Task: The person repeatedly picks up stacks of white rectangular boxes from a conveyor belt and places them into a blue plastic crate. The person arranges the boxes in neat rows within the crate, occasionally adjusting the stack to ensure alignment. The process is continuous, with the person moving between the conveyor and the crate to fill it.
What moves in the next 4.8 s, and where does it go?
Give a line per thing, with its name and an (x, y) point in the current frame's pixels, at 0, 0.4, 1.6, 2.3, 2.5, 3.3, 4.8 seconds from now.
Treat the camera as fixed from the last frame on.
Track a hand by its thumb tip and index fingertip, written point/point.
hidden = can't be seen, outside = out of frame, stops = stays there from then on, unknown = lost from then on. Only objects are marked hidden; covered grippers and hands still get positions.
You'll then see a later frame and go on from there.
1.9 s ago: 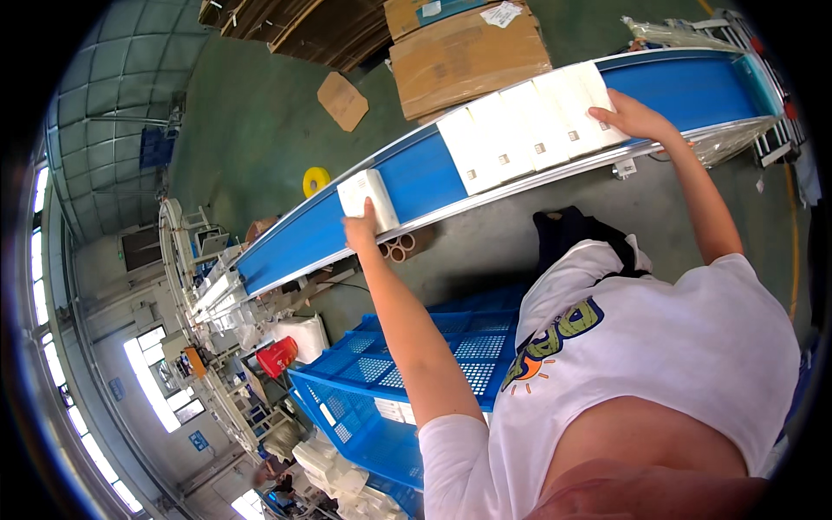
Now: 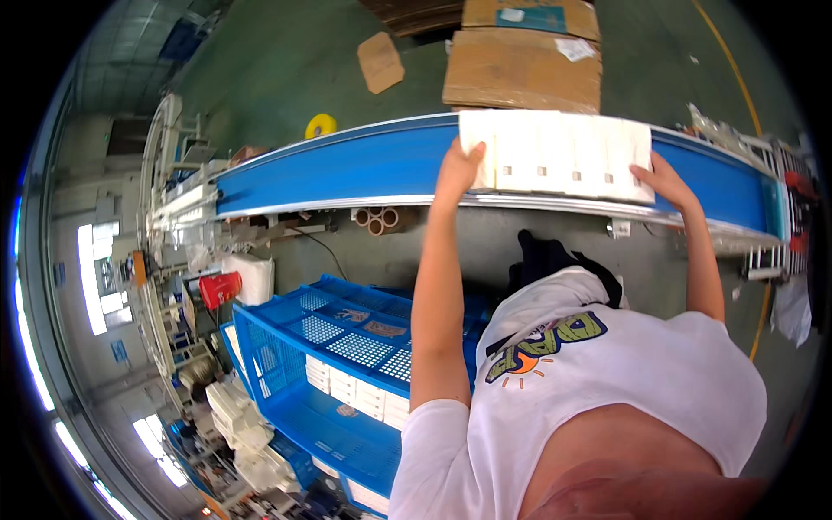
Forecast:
white tissue pack: (477, 147) (467, 140) (402, 444) (455, 513) outside outside (510, 496)
left hand: (482, 144)/(471, 137) (460, 146)/(449, 144) (389, 463)/(383, 437) outside/(436, 512) outside outside/(450, 518) (490, 510)/(486, 488)

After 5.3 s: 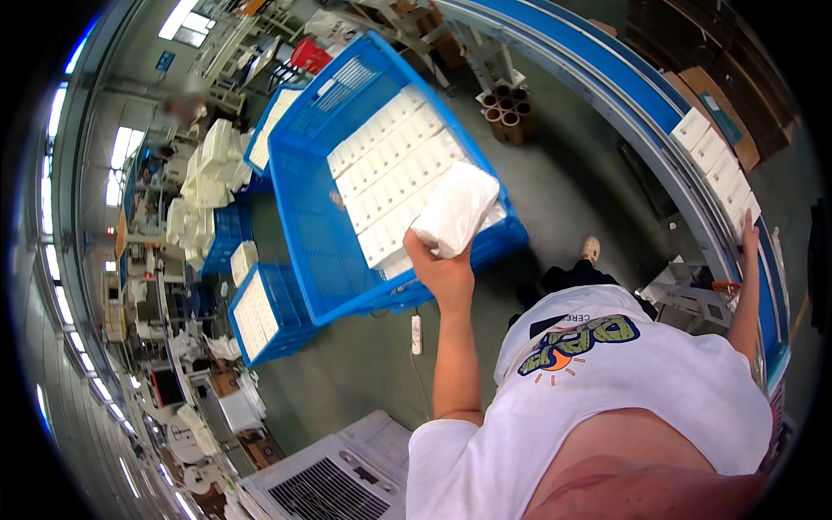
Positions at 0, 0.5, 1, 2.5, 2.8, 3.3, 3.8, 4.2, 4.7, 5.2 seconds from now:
white tissue pack: (455, 208) (478, 128) (499, 101) (634, 109) (693, 197) (662, 183) (672, 191) (723, 207) (724, 120) (722, 114)
row of white tissue packs: (719, 169) (685, 153) (617, 80) (589, 22) (589, 22) (639, 90) (651, 109) (660, 125) (662, 143) (667, 152)
left hand: (470, 227)/(422, 216) (524, 110)/(479, 91) (536, 69)/(506, 52) (539, 13)/(548, 12) (579, 34)/(576, 24) (598, 58)/(592, 45) (610, 70)/(606, 56) (622, 82)/(616, 66) (595, 68)/(587, 55) (642, 97)/(632, 86)
right hand: (746, 209)/(746, 220) (718, 187)/(723, 193) (651, 112)/(659, 123) (633, 42)/(634, 41) (719, 142)/(707, 139) (700, 151)/(697, 171) (701, 165)/(700, 177) (756, 180)/(744, 186) (737, 103)/(745, 116) (732, 197)/(727, 214)

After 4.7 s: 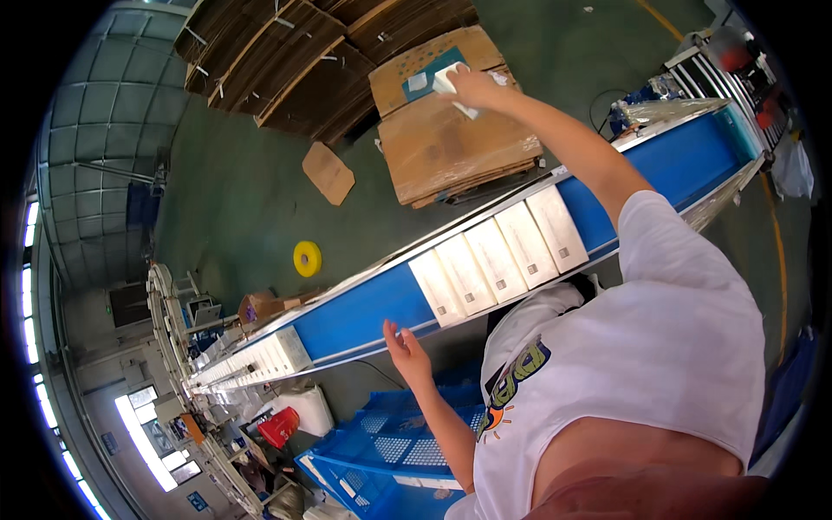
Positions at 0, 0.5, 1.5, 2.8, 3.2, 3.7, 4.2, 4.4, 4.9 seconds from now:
row of white tissue packs: (498, 257) (510, 257) (427, 276) (394, 299) (392, 298) (467, 264) (466, 272) (423, 308) (401, 489)
left hand: (405, 328)/(386, 320) (446, 281)/(426, 273) (323, 335)/(297, 333) (310, 337)/(303, 336) (314, 334)/(311, 329) (372, 298)/(374, 292) (378, 315)/(366, 307) (346, 382)/(332, 372) outside
right hand: (447, 86)/(463, 74) (590, 204)/(600, 204) (441, 278)/(453, 255) (444, 279)/(457, 271) (456, 270)/(466, 259) (552, 219)/(572, 204) (552, 230)/(560, 204) (517, 226)/(524, 190) (371, 473)/(349, 446)

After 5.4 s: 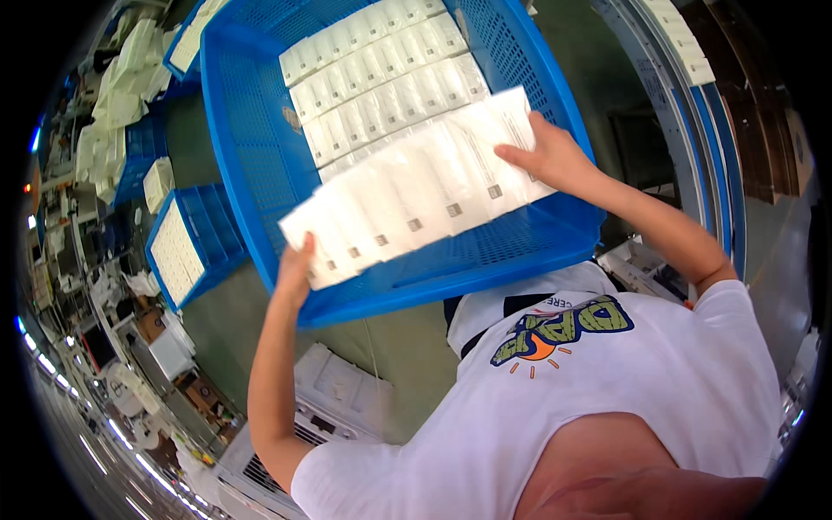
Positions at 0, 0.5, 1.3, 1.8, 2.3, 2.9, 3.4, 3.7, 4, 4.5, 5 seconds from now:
row of white tissue packs: (416, 188) (437, 218) (444, 213) (449, 206) stops
white tissue pack: hidden hidden hidden (734, 161) (727, 189) (647, 107) (338, 227) (345, 230) (351, 241) (360, 244) (360, 244)
left hand: (309, 232)/(314, 225) (365, 228)/(365, 228) (377, 245)/(370, 236) (404, 192)/(399, 195) (495, 156)/(496, 148) (591, 133)/(559, 87) (349, 230)/(320, 223) (362, 231)/(330, 230) (361, 246)/(355, 248) (374, 190)/(360, 203) (702, 107)/(701, 94)
right hand: (502, 151)/(524, 133) (492, 189)/(505, 178) (486, 206)/(487, 203) (727, 135)/(729, 148) (733, 182)/(731, 187) (599, 185)/(610, 173) (549, 212)/(552, 212) (568, 210)/(574, 216) (567, 207)/(579, 221) (644, 200)/(646, 207) (732, 261)/(729, 268)

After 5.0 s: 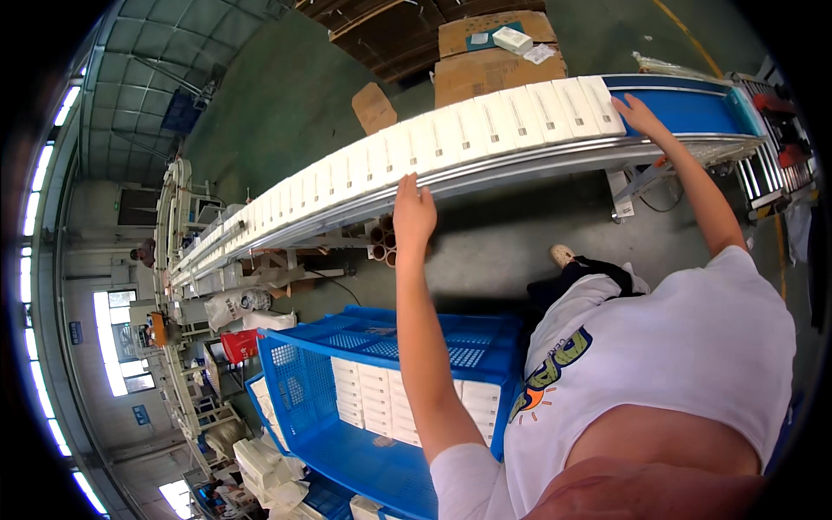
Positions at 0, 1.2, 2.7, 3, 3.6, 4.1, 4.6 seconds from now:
row of white tissue packs: (533, 116) (577, 104) (331, 392) (325, 362) stops
white tissue pack: hidden hidden hidden hidden (581, 102) (609, 81) (381, 411)
left hand: (420, 193)/(409, 182) (504, 119)/(487, 122) (343, 412)/(344, 416) (347, 432)/(352, 431) (379, 437)/(380, 431) (494, 297)/(480, 273) (374, 416)/(372, 411)
right hand: (610, 99)/(620, 94) (653, 96)/(657, 90) (327, 335)/(321, 330) (331, 364)/(330, 363) (572, 77)/(586, 73) (620, 96)/(615, 75) (438, 378)/(438, 367)

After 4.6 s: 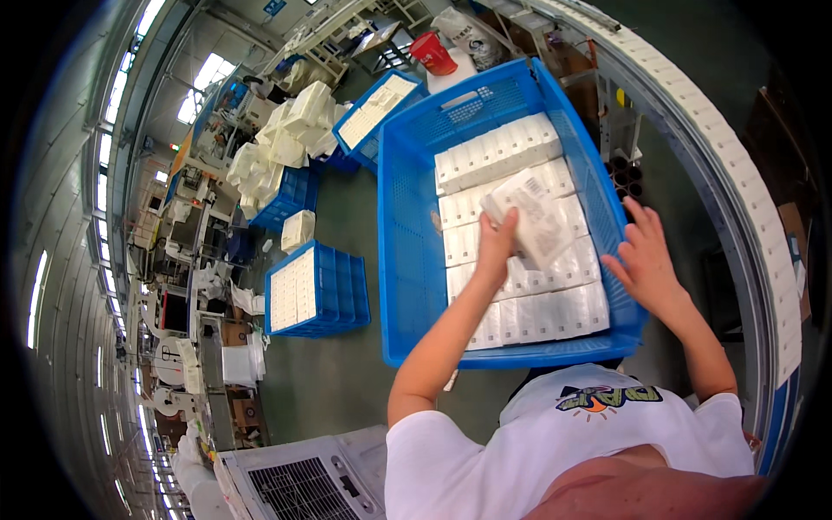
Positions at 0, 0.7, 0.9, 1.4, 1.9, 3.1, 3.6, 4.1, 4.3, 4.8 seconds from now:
white tissue pack: (528, 217) (429, 172) (433, 176) (416, 148) stops
row of white tissue packs: (777, 292) (777, 292) (777, 292) (777, 292) (777, 292) (776, 372) hidden (537, 62) (456, 116) (482, 160)
left hand: (510, 212)/(498, 209) (432, 165)/(414, 159) (446, 187)/(434, 182) (498, 148)/(501, 132) (734, 227)/(738, 221) (783, 318)/(781, 286) unknown
right hand: (616, 263)/(633, 259) (646, 257)/(637, 239) (653, 269)/(641, 240) (617, 248)/(626, 246) unknown

